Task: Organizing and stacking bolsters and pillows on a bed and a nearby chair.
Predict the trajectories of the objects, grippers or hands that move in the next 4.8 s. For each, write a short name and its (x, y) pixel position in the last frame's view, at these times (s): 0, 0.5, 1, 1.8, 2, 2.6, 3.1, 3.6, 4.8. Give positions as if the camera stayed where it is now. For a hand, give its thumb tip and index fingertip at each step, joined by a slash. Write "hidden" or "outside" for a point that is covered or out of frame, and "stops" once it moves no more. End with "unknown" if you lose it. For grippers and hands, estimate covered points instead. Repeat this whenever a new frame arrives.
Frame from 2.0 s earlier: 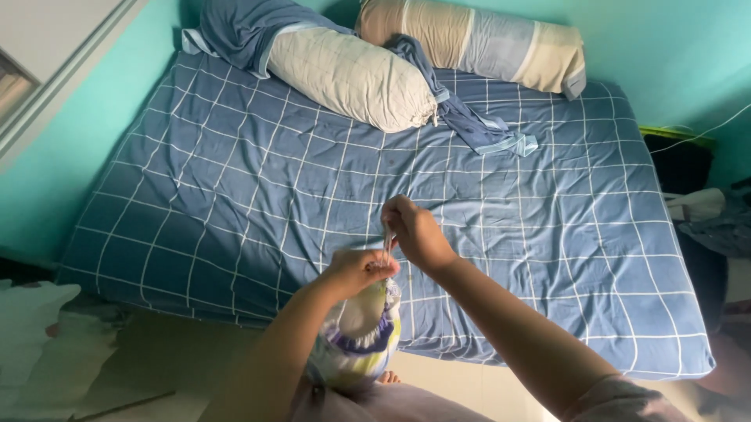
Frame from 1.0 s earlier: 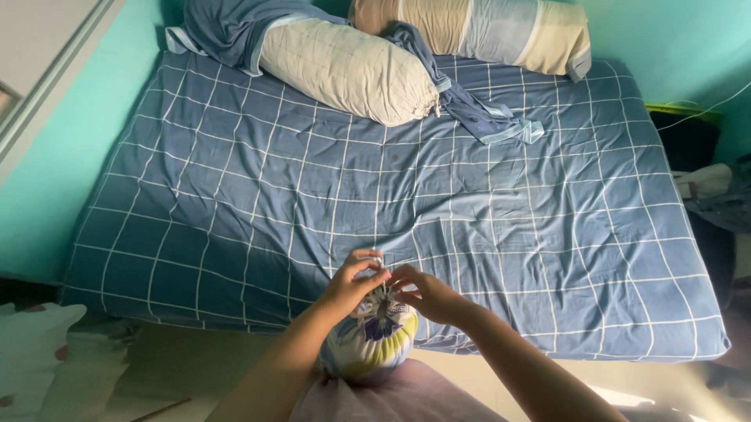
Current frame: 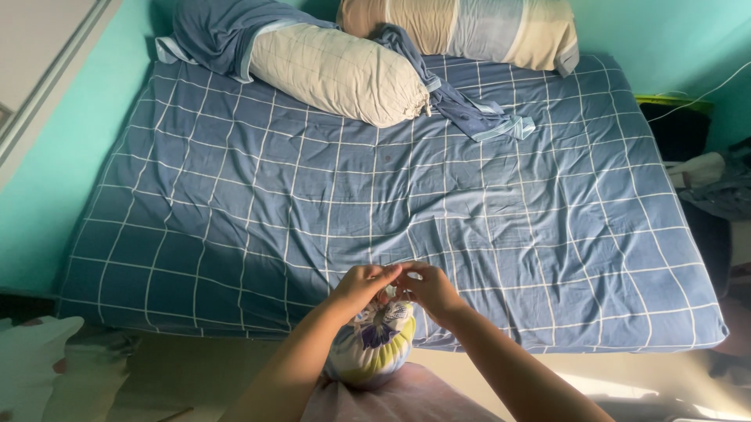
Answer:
bolster with blue circle pattern: (371, 343) (372, 344) (368, 339) (365, 334) (365, 334) (369, 327) (371, 320) (358, 300) (447, 224)
left hand: (395, 266)/(395, 286) (387, 271)/(396, 278) (388, 267)/(395, 270) (383, 277)/(385, 275) (365, 264)/(369, 266) (345, 260)/(344, 259) (363, 290)/(361, 267) (304, 253)/(305, 236) (296, 248)/(306, 240)
right hand: (401, 271)/(392, 269) (399, 274)/(392, 279) (393, 283)/(396, 284) (396, 276)/(394, 286) (405, 265)/(396, 275) (423, 268)/(426, 269) (429, 266)/(415, 265) (422, 306)/(411, 326) (393, 309)/(387, 306)

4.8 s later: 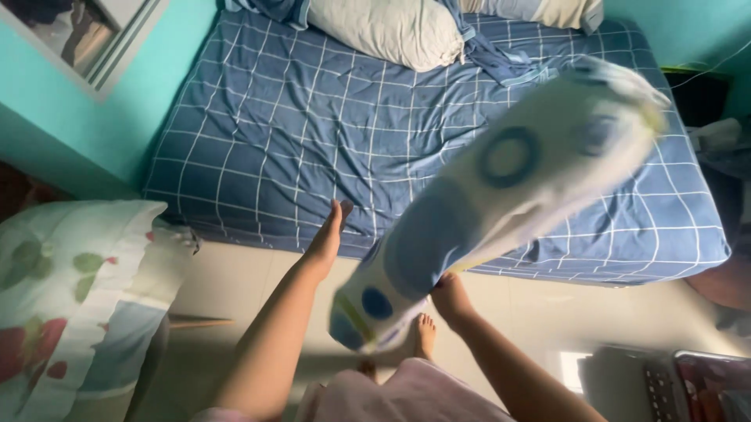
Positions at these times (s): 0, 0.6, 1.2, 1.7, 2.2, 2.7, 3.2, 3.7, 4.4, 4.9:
bolster with blue circle pattern: (487, 199) (390, 263) (273, 279) (72, 402) outside outside outside outside stops
left hand: (335, 205)/(347, 203) (348, 189)/(367, 184) (144, 299)/(183, 263) outside outside outside outside outside (51, 261)/(41, 236) (261, 101)/(250, 82)
right hand: (423, 282)/(416, 278) (403, 339)/(379, 321) (364, 290)/(351, 279) (198, 304)/(187, 302) outside outside outside (7, 286)/(6, 233) (206, 202)/(214, 158) (377, 99)/(390, 72)

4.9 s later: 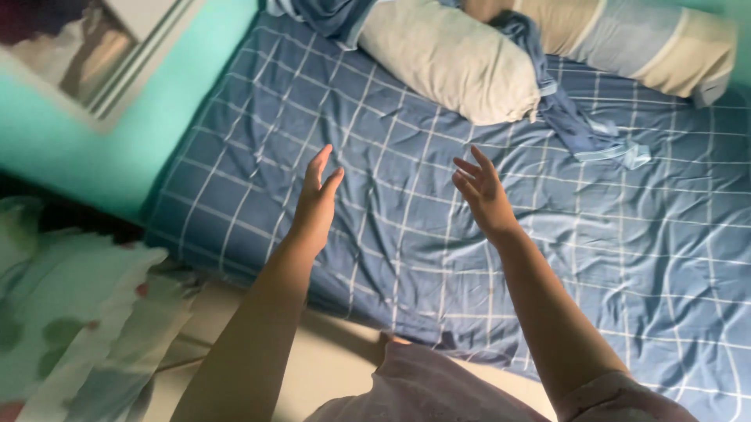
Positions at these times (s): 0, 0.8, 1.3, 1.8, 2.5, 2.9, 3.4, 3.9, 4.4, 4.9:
white checked bolster: (444, 59) (444, 59) (444, 59) (428, 89) (457, 178) (470, 189) (454, 175) (486, 181) (456, 173) (432, 202)
blue blanket with light trim: (329, 16) (329, 16) (329, 16) (329, 16) (329, 16) (329, 16) (414, 57) (422, 49) stops
left hand: (341, 172)/(329, 146) (386, 83)/(377, 70) (378, 124)/(369, 118) (378, 132)/(377, 142) (410, 142)/(401, 155) (422, 176)/(420, 184) (355, 84)/(345, 79) (358, 133)/(346, 141) (288, 122)/(279, 126) (273, 205)/(268, 228)
right hand: (458, 177)/(473, 148) (464, 107)/(482, 85) (439, 140)/(469, 90) (438, 130)/(452, 119) (513, 219)/(509, 218) (442, 201)/(478, 162) (475, 214)/(469, 196) (512, 213)/(504, 198) (499, 205)/(485, 187) (451, 223)/(443, 201)

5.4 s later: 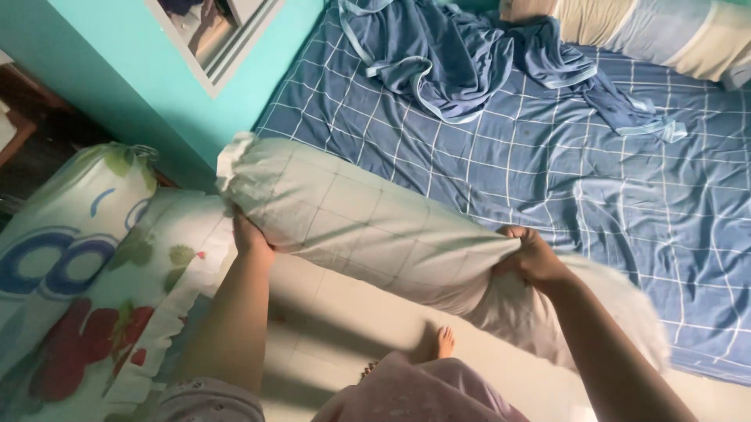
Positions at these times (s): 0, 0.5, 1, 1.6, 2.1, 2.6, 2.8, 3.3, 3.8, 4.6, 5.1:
white checked bolster: (434, 246) (449, 228) (430, 262) (430, 263) (435, 283) (412, 290) (415, 289) (413, 283) (411, 285) stops
left hand: (233, 204)/(254, 211) (371, 135)/(401, 130) (429, 200)/(434, 201) (385, 214)/(392, 208) (420, 229)/(426, 235) (453, 236)/(451, 215) (439, 232)/(444, 227) (427, 238)/(427, 240) (414, 216)/(410, 212) (415, 205)/(427, 207) (424, 206)/(434, 223)
right hand: (499, 273)/(506, 256) (502, 297)/(496, 299) (501, 217)/(499, 252) (494, 213)/(494, 232) (472, 222)/(468, 223) (459, 188)/(452, 194) (456, 167)/(447, 176) (472, 122)/(459, 130) (424, 214)/(438, 188) (441, 210)/(428, 220) (435, 217)/(425, 208)

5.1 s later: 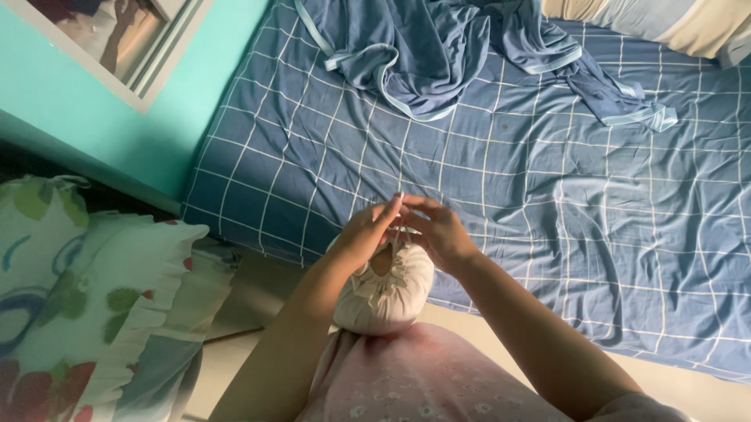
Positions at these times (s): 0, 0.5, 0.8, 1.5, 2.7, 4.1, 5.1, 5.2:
white checked bolster: (384, 285) (385, 286) (384, 285) (385, 285) (380, 278) (384, 289) outside outside
left hand: (394, 201)/(406, 216) (386, 207)/(389, 231) (391, 207)/(396, 229) (401, 231)/(401, 224) (342, 201)/(346, 228) (351, 254)/(352, 245) outside outside
right hand: (405, 211)/(396, 201) (412, 206)/(400, 202) (411, 213)/(403, 222) (401, 239)/(400, 227) (438, 210)/(437, 222) (457, 295)/(439, 308) (84, 305)/(89, 299) (24, 320)/(35, 311)

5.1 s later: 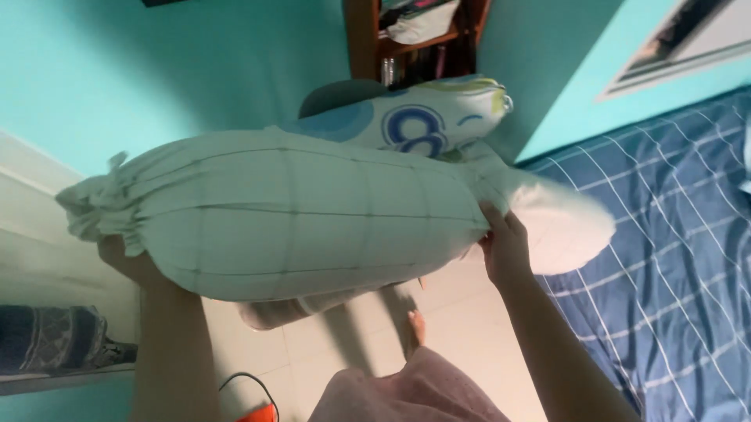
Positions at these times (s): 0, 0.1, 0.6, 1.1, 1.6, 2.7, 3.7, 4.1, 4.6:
white checked bolster: (352, 215) (359, 205) (354, 198) (359, 207) (349, 208) (350, 211) (346, 224) stops
left hand: (147, 206)/(137, 195) (125, 219)/(113, 212) (283, 192)/(254, 174) (276, 190)/(260, 190) (233, 194)/(238, 214) (273, 216)/(263, 204) (278, 217)/(256, 194) (360, 233)/(340, 190) (660, 334)/(688, 283)
right hand: (488, 202)/(480, 200) (457, 181)/(452, 180) (389, 193)/(416, 166) (403, 181)/(422, 157) (387, 191)/(409, 166) (406, 208)/(422, 161) (419, 213)/(445, 165) (486, 270)/(539, 222) outside

